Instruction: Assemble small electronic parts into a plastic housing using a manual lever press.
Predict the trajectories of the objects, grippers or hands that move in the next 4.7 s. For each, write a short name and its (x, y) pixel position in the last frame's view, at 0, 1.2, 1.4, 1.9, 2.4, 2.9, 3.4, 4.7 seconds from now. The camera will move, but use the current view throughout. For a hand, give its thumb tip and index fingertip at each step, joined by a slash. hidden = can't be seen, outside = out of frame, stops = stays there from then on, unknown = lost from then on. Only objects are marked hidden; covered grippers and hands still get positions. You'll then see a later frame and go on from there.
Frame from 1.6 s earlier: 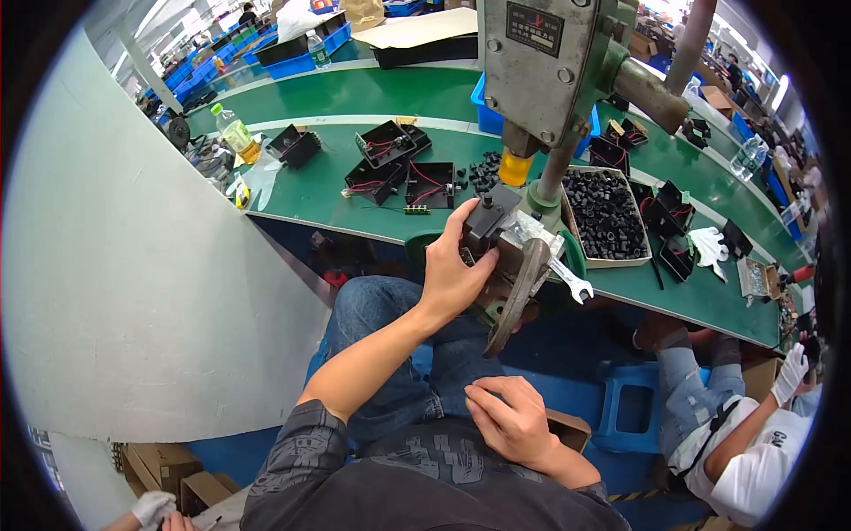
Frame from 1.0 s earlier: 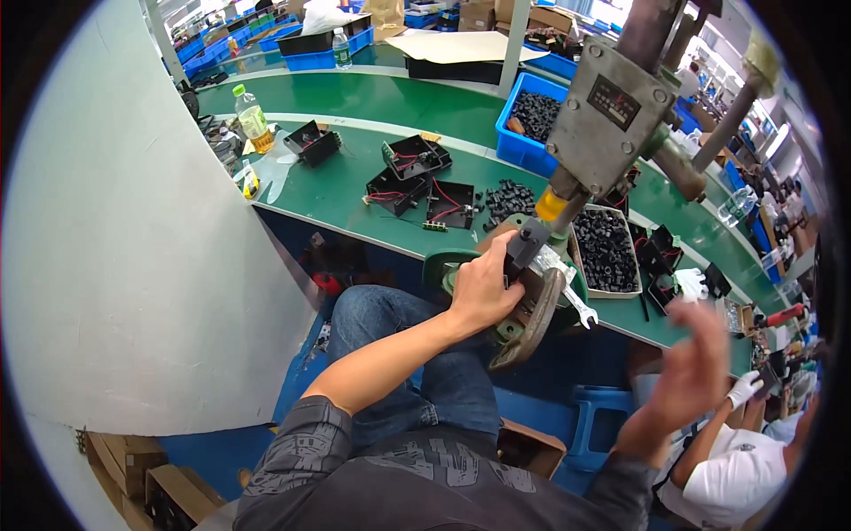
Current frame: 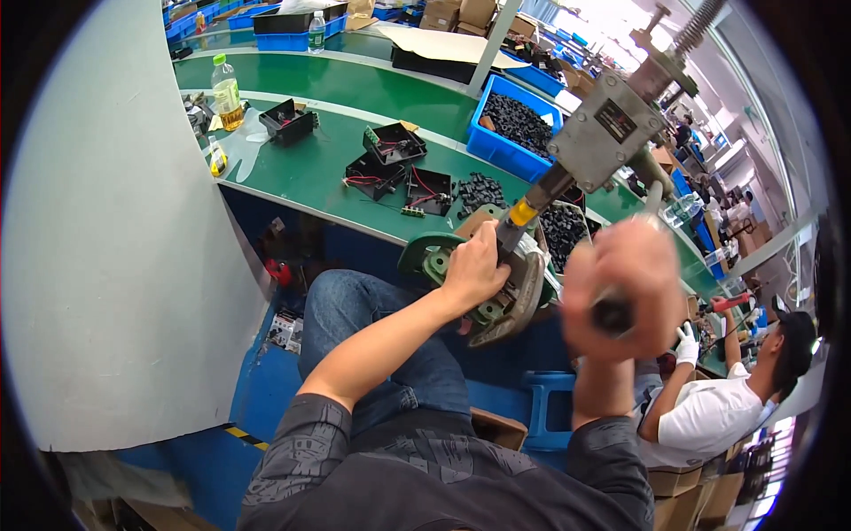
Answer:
black plastic housing with red wires: (507, 239) (559, 171) (489, 152) (484, 133) (428, 46) stops
black plastic housing with red wires: hidden hidden hidden hidden (595, 255) (497, 266) (459, 287) (463, 277)
press lever with yellow taped grip: (638, 239) (703, 150) stops
left hand: (499, 263)/(492, 229) (474, 240)/(484, 199) (431, 217)/(413, 174) (429, 179)/(422, 148) (502, 248)/(514, 225) (466, 259)/(466, 204) (429, 243)/(452, 234) (453, 257)/(458, 229)
right hand: (572, 250)/(594, 267) (567, 152)/(568, 153) (537, 151)/(542, 147) (608, 161)/(612, 156) (572, 290)/(581, 284) (535, 296)/(570, 257) (511, 333)/(541, 292) (566, 244)/(574, 243)

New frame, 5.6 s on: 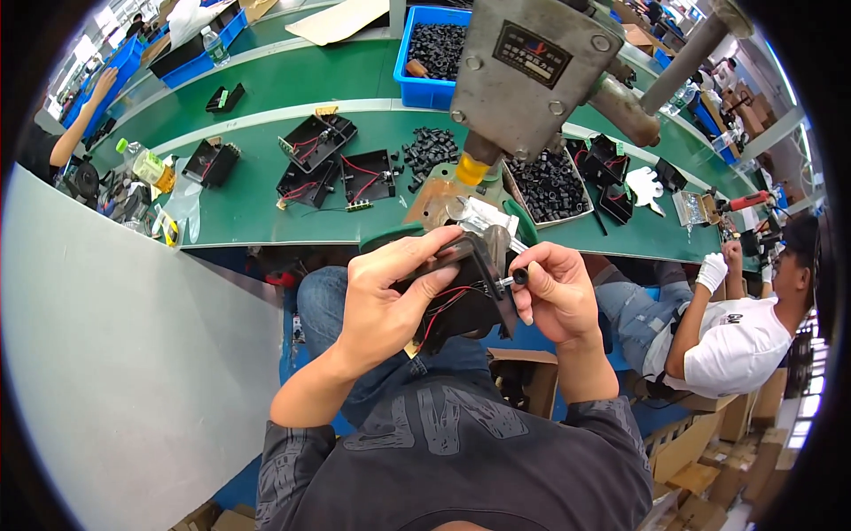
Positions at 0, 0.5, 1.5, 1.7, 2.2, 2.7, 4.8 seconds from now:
black plastic housing with red wires: (465, 289) (465, 290) (462, 291) (429, 265) (365, 244) (359, 296) (462, 208)
small black plastic knob: (520, 276) (518, 281) (488, 285) (459, 255) (390, 189) (358, 240) hidden
left hand: (449, 275)/(457, 230) (451, 281)/(466, 235) (435, 288)/(456, 252) (404, 266)/(409, 219) (344, 269)/(317, 219) (333, 312)/(334, 255) (458, 242)/(447, 197)
right hand: (531, 269)/(515, 263) (530, 269)/(514, 271) (503, 285)/(494, 283) (476, 264)/(477, 248) (397, 318)/(389, 305) (428, 250)/(430, 243) unknown

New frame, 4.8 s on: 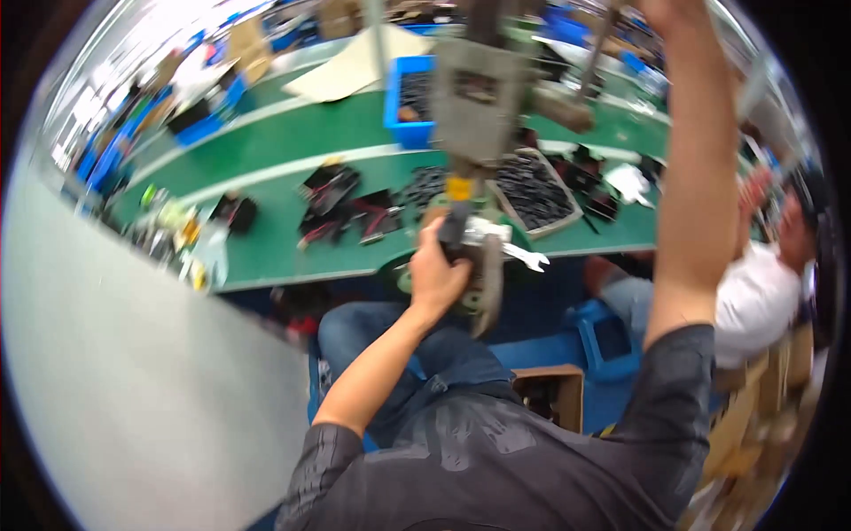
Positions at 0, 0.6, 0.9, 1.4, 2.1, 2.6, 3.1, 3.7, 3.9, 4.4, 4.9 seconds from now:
black plastic housing with red wires: (455, 231) (450, 231) (458, 231) (464, 237) (431, 223) (373, 251) (367, 290) (366, 299) (369, 281) hidden hidden
press lever with yellow taped grip: (602, 40) (565, 127) (521, 197) (520, 199) (592, 45) stops
small black plastic knob: hidden hidden hidden hidden hidden hidden (342, 267) (338, 289) hidden hidden hidden
left hand: (456, 262)/(441, 223) (460, 256)/(441, 225) (462, 257)/(441, 226) (463, 263)/(441, 230) (441, 254)/(421, 220) (370, 288)/(343, 243) (357, 324)/(348, 265) (357, 332)/(372, 281) (351, 308)/(362, 254) (301, 142)/(309, 140) (346, 258)/(347, 255)

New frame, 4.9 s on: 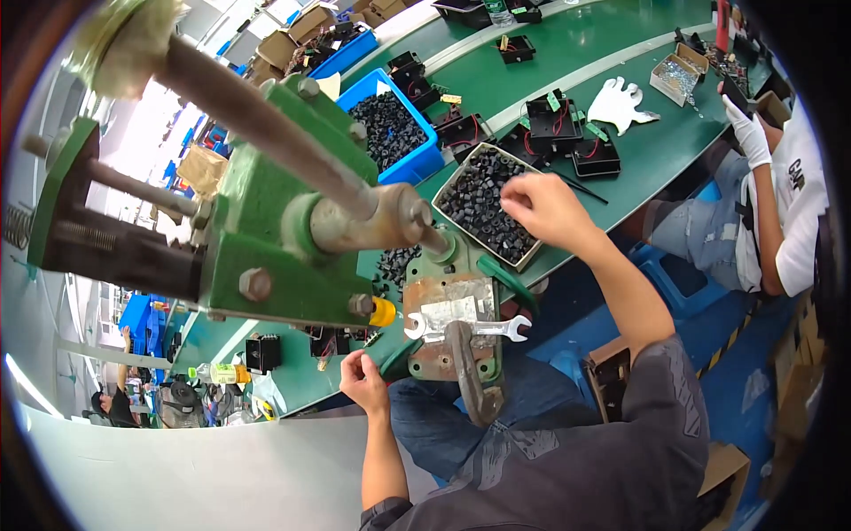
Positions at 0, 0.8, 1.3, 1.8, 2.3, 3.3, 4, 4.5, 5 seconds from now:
black plastic housing with red wires: (461, 135) (466, 138) (556, 60) (635, 124) (608, 100) (608, 100) hidden hidden hidden
black plastic housing with red wires: (516, 49) (516, 49) (516, 49) (516, 49) (516, 49) (470, 77) (536, 36) (583, 76) (558, 106)
left hand: (365, 356)/(365, 352) (361, 363)/(361, 359) (361, 358)/(361, 354) (368, 357)/(369, 353) (356, 357)/(358, 355) (366, 366)/(368, 367) (365, 360)/(365, 355) (380, 345)/(381, 318) (380, 291)/(379, 265)
right hand: (515, 205)/(516, 205) (459, 100)/(463, 101) (565, 52)/(553, 43) (638, 112)/(625, 105) (489, 87)/(479, 87) (438, 97)/(442, 103) (570, 69)/(567, 69) (599, 79)/(601, 74) (610, 105)/(601, 88)

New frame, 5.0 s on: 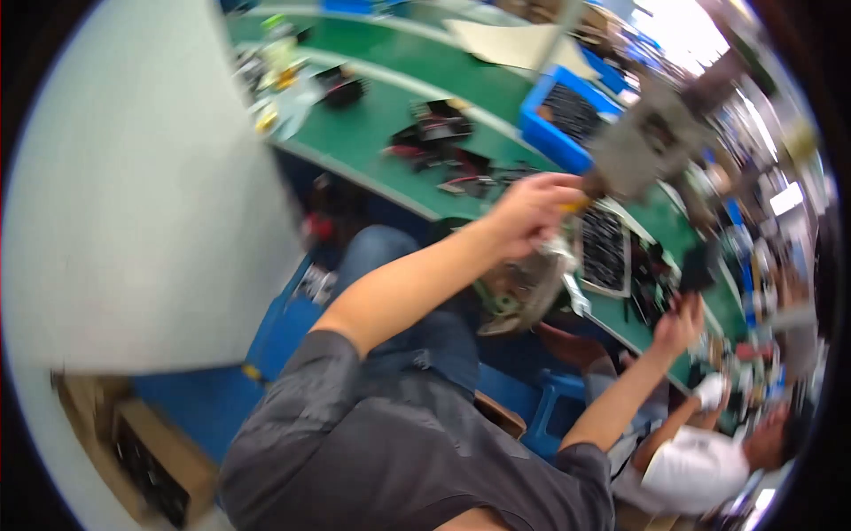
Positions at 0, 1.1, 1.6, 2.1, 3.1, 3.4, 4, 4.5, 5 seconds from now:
black plastic housing with red wires: (698, 267) (275, 325) (383, 299) (424, 306) (467, 286) (491, 296) (508, 254) (480, 242) (482, 241)
left hand: (574, 192)/(575, 181) (398, 314)/(410, 283) (386, 301)/(398, 271) (418, 307)/(431, 284) (439, 255)/(453, 252) (462, 267)/(476, 251) (472, 231)/(484, 234) (442, 224)/(459, 225) (444, 221)/(455, 219)
right hand: (688, 297)/(693, 288) (456, 360)/(445, 346) (415, 359)/(437, 324) (443, 340)/(450, 318) (475, 308)/(475, 292) (497, 316)/(498, 301) (598, 260)/(603, 250) (589, 257)/(593, 253) (617, 248)/(614, 244)

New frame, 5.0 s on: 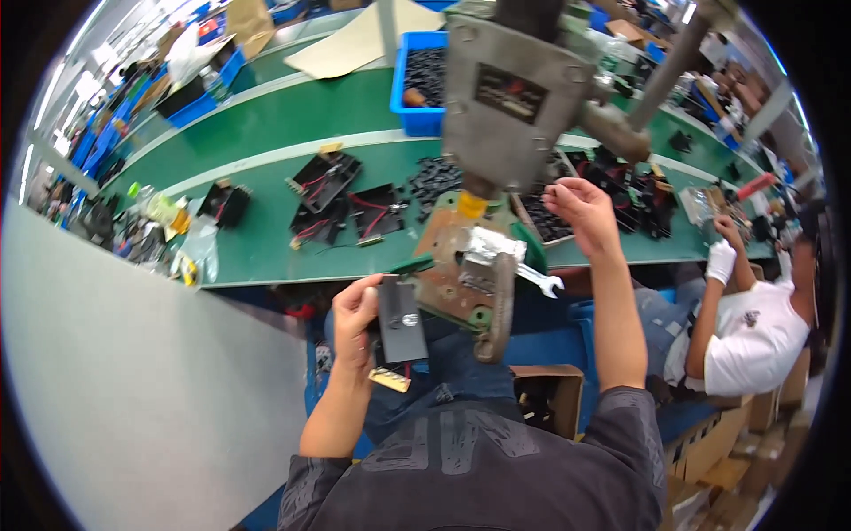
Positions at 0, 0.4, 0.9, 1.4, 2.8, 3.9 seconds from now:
black plastic housing with red wires: (400, 320) (439, 328) (454, 330) (456, 343) (372, 323) (473, 233)
small black plastic knob: (548, 198) (542, 282) (497, 316) (487, 333) (371, 273) (472, 219)
left hand: (372, 290)/(384, 276) (418, 297)/(421, 271) (433, 309)/(430, 278) (441, 347)/(437, 317) (342, 316)/(349, 284) (470, 267)/(459, 223)
right hand: (562, 187)/(557, 183) (556, 271)/(538, 268) (501, 314)/(499, 311) (497, 334)/(492, 332) (431, 292)/(431, 270) unknown

